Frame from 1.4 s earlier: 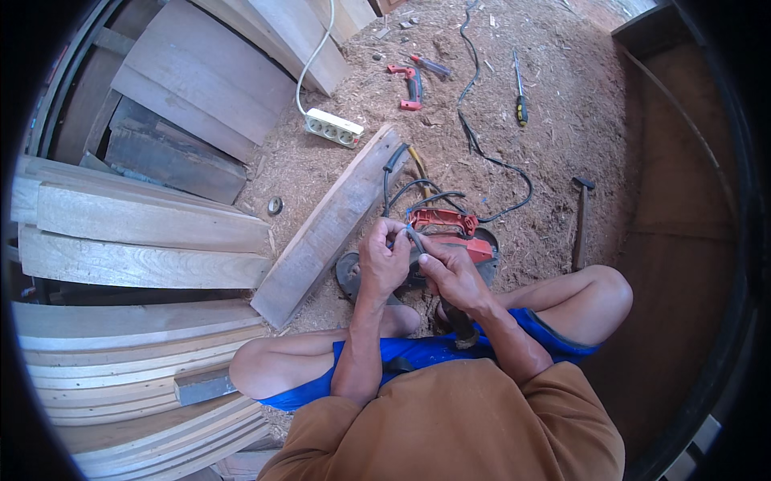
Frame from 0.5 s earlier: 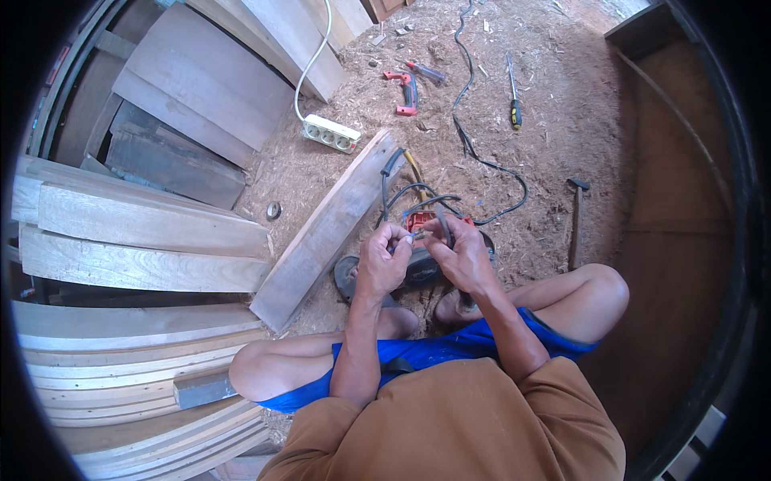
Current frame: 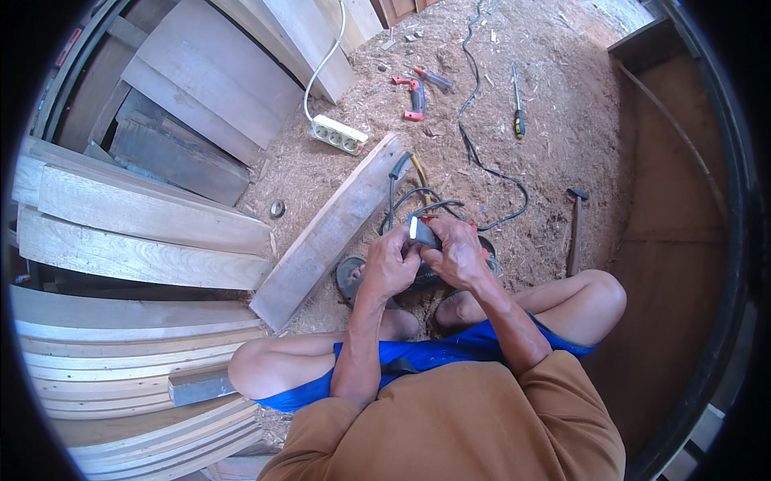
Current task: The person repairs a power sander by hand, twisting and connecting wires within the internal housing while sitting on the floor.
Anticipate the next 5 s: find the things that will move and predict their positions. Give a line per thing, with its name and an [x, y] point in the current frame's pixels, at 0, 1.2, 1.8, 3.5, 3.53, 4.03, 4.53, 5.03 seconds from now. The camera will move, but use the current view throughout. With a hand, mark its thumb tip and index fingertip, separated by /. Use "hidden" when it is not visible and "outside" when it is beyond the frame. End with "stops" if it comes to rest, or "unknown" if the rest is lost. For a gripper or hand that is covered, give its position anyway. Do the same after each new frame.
chisel with dark handle: [425, 237] [537, 247] stops
left hand: [415, 244]/[415, 239] [399, 230]/[400, 229] [397, 230]/[396, 230] [408, 234]/[407, 233] [408, 234]/[407, 233] [407, 235]/[407, 235] [386, 248]/[389, 246] [393, 242]/[394, 241]
right hand: [425, 251]/[431, 239] [547, 177]/[551, 184] [519, 189]/[523, 180] [421, 232]/[422, 239] [421, 233]/[421, 238] [419, 235]/[422, 232] [397, 251]/[399, 257] [409, 237]/[408, 245]

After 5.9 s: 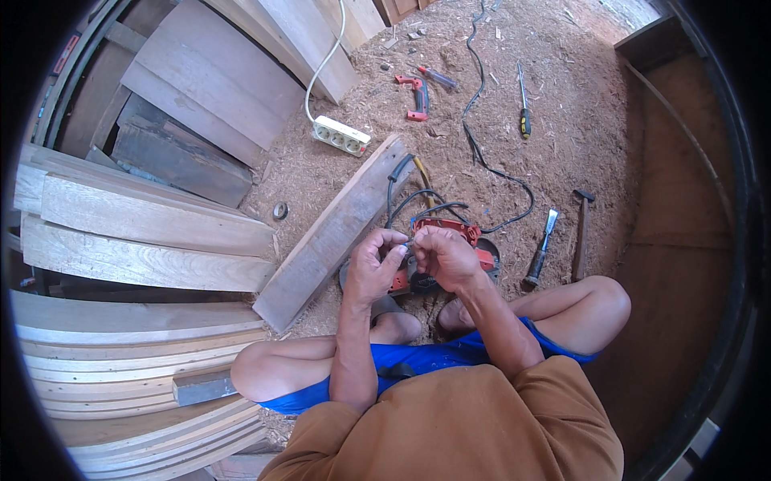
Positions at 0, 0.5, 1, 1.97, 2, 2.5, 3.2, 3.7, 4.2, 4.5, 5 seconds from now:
black power cord with grey sleeve: [390, 201] [390, 201] [394, 201] [393, 201] [393, 201] [391, 201] [393, 201] [389, 202] [391, 192] [379, 203] [356, 224]
left hand: [401, 248]/[402, 246] [395, 242]/[396, 241] [388, 234]/[388, 232] [392, 235]/[391, 234] [393, 235]/[392, 235] [406, 241]/[404, 241] [400, 245]/[402, 248] [401, 244]/[400, 242] [403, 224]/[403, 227] [408, 179]/[410, 172] [350, 214]/[350, 211]
right hand: [417, 240]/[420, 244] [421, 234]/[419, 233] [420, 231]/[414, 233] [422, 231]/[421, 227] [422, 230]/[420, 224] [418, 239]/[420, 244] [415, 244]/[418, 235] [417, 244]/[413, 248] [418, 221]/[415, 217] [427, 175]/[431, 182] [368, 205]/[371, 206]

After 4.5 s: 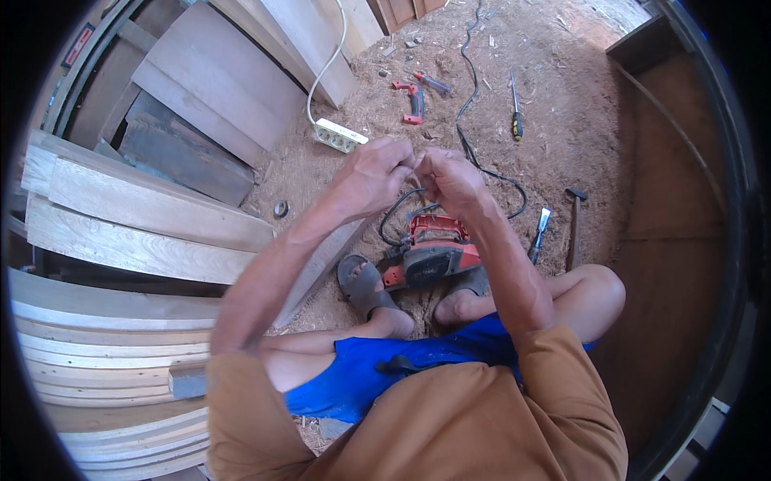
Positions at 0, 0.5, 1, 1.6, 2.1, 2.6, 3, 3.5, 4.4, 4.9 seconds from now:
black power cord with grey sleeve: [376, 194] [355, 211] [372, 177] [371, 181] [367, 195] [366, 190] [370, 195] [367, 187] stops
red and black power sander: [434, 255] [434, 255] [434, 255] [434, 255] [429, 257] [424, 252] [430, 251] [411, 222] stops
left hand: [402, 169]/[404, 162] [347, 202]/[347, 199] [376, 195]/[376, 193] [373, 195]/[371, 195] [348, 187]/[350, 190] [318, 186]/[321, 186] [323, 194]/[325, 189] [365, 208]/[367, 208] stops
right hand: [420, 166]/[424, 172] [364, 193]/[367, 195] [388, 192]/[392, 189] [386, 182]/[385, 189] [451, 232]/[455, 225] [439, 221]/[436, 211] [446, 223]/[447, 209] [411, 210]/[411, 200] [427, 180]/[420, 181] [481, 252]/[491, 252]

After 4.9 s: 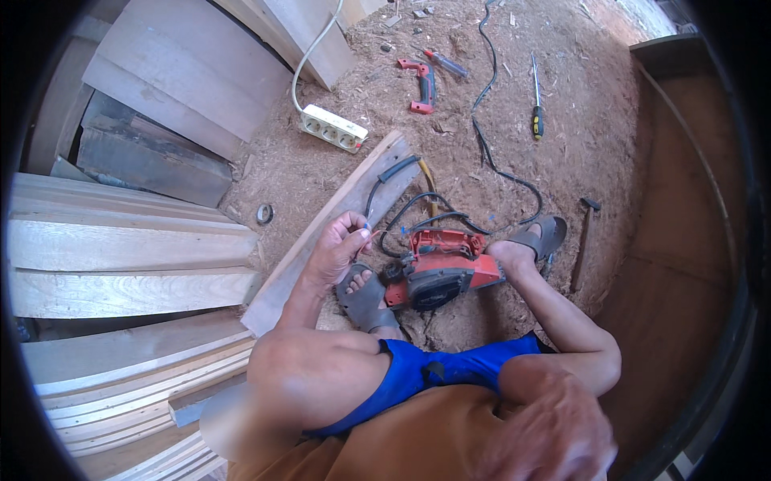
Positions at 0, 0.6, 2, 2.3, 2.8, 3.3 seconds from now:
left hand: [367, 232]/[365, 230] [388, 260]/[391, 248] [411, 269]/[413, 252] [406, 268]/[407, 254] [405, 269]/[406, 254] [404, 280]/[407, 263]
right hand: [489, 264]/[499, 262] [451, 231]/[450, 219] [454, 227]/[455, 226] [483, 211]/[483, 206] [481, 176]/[483, 161] [464, 101]/[455, 85]

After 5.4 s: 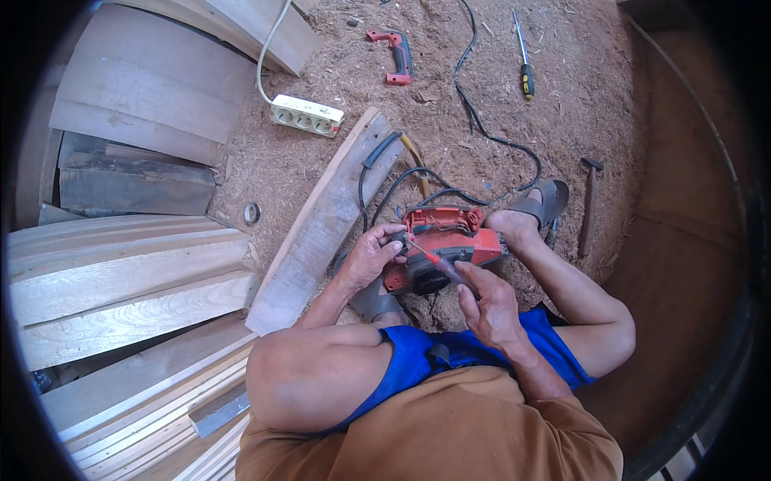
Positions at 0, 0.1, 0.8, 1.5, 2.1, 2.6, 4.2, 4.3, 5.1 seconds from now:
small red and clear screwdriver: [441, 263] [441, 263] [441, 266] [436, 269] [434, 263] [442, 260] [441, 256] [441, 257] [459, 257]
right hand: [464, 287]/[464, 264] [464, 289]/[464, 267] [463, 287]/[461, 267] [455, 290]/[446, 267] [456, 292]/[446, 263] [468, 276]/[460, 255] [464, 274]/[466, 254] [467, 277]/[463, 256] [478, 272]/[470, 249]

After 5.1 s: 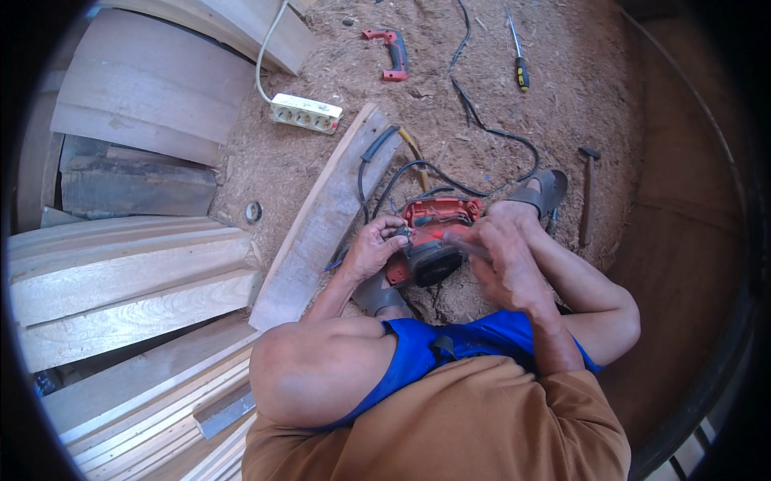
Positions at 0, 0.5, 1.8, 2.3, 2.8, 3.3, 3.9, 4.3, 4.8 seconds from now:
small red and clear screwdriver: [459, 243] [506, 175] [498, 174] [505, 178] [456, 244] [448, 247] [445, 249] [448, 244] [447, 241]
right hand: [479, 260]/[470, 237] [524, 181]/[527, 174] [492, 186]/[495, 178] [514, 197]/[517, 189] [483, 265]/[475, 238] [473, 269]/[465, 245] [469, 269]/[462, 244] [475, 252]/[481, 237] [476, 250]/[487, 230]

